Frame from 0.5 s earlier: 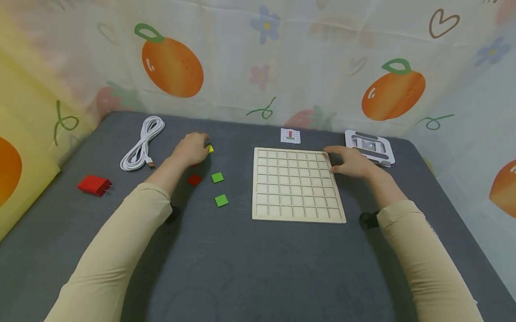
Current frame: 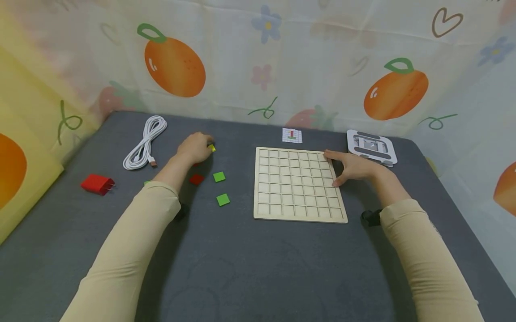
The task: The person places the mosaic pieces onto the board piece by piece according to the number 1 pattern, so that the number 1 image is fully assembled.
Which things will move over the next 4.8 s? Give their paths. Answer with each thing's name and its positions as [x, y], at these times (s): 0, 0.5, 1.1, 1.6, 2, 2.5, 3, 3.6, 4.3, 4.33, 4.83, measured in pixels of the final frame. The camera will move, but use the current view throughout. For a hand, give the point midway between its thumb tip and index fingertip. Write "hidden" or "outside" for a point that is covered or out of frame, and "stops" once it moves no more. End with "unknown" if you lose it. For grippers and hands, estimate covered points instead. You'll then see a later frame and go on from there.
yellow mosaic tile: [212, 148] [211, 149] [210, 150] [214, 148] [233, 147] [258, 151] [278, 157] [283, 160] stops
left hand: [208, 144] [209, 148] [207, 148] [208, 145] [228, 147] [255, 150] [273, 157] [279, 158] stops

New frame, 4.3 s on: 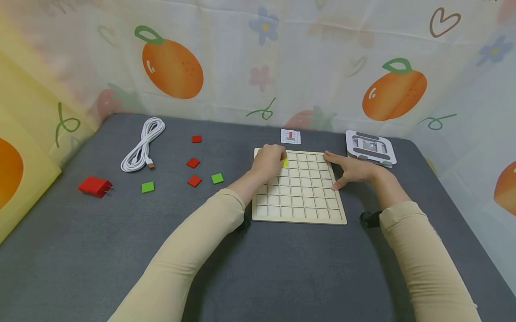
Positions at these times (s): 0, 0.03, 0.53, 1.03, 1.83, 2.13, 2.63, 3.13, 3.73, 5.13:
left hand: [279, 160] [279, 160] [277, 163] [278, 160] [274, 154] [257, 143] [223, 132] [198, 130] [195, 137] [193, 141]

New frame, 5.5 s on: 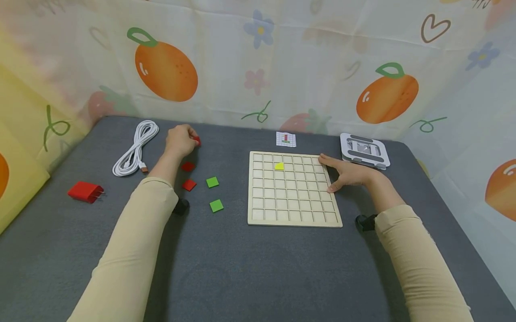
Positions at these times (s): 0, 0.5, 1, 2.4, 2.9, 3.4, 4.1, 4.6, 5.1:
red square mosaic tile: [197, 140] [216, 140] [239, 144] [291, 157] [290, 165] stops
left hand: [193, 140] [213, 139] [235, 144] [284, 154] [282, 161] [283, 162] [283, 164] [283, 163] [283, 156]

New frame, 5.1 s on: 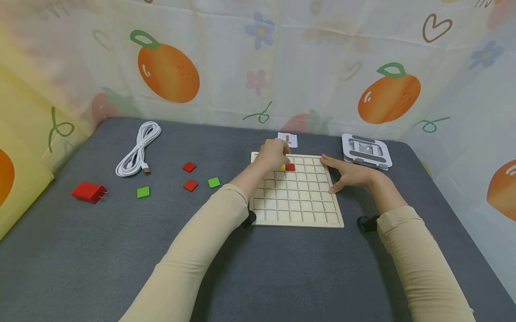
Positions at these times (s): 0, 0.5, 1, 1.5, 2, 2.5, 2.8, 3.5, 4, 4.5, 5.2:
left hand: [284, 157] [265, 145] [236, 144] [207, 149] [192, 165] [188, 167] [187, 167] [186, 168] [186, 168] [185, 167] [186, 164]

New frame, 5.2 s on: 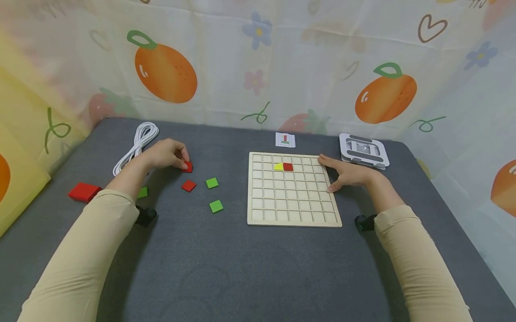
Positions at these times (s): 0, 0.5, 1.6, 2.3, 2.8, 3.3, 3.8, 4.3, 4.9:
red square mosaic tile: [188, 166] [193, 164] [224, 166] [251, 169] [268, 175] [282, 174] [288, 172] stops
left hand: [184, 165] [190, 163] [219, 165] [246, 169] [264, 172] [276, 170] [280, 168] stops

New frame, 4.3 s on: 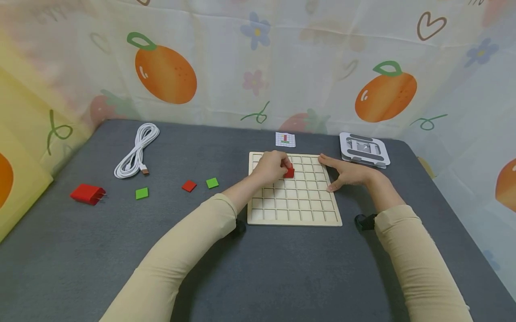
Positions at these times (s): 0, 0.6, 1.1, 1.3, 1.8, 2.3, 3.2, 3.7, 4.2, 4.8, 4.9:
left hand: [283, 169] [283, 171] [282, 172] [282, 172] [276, 164] [255, 159] [209, 166] [192, 181] [188, 185] stops

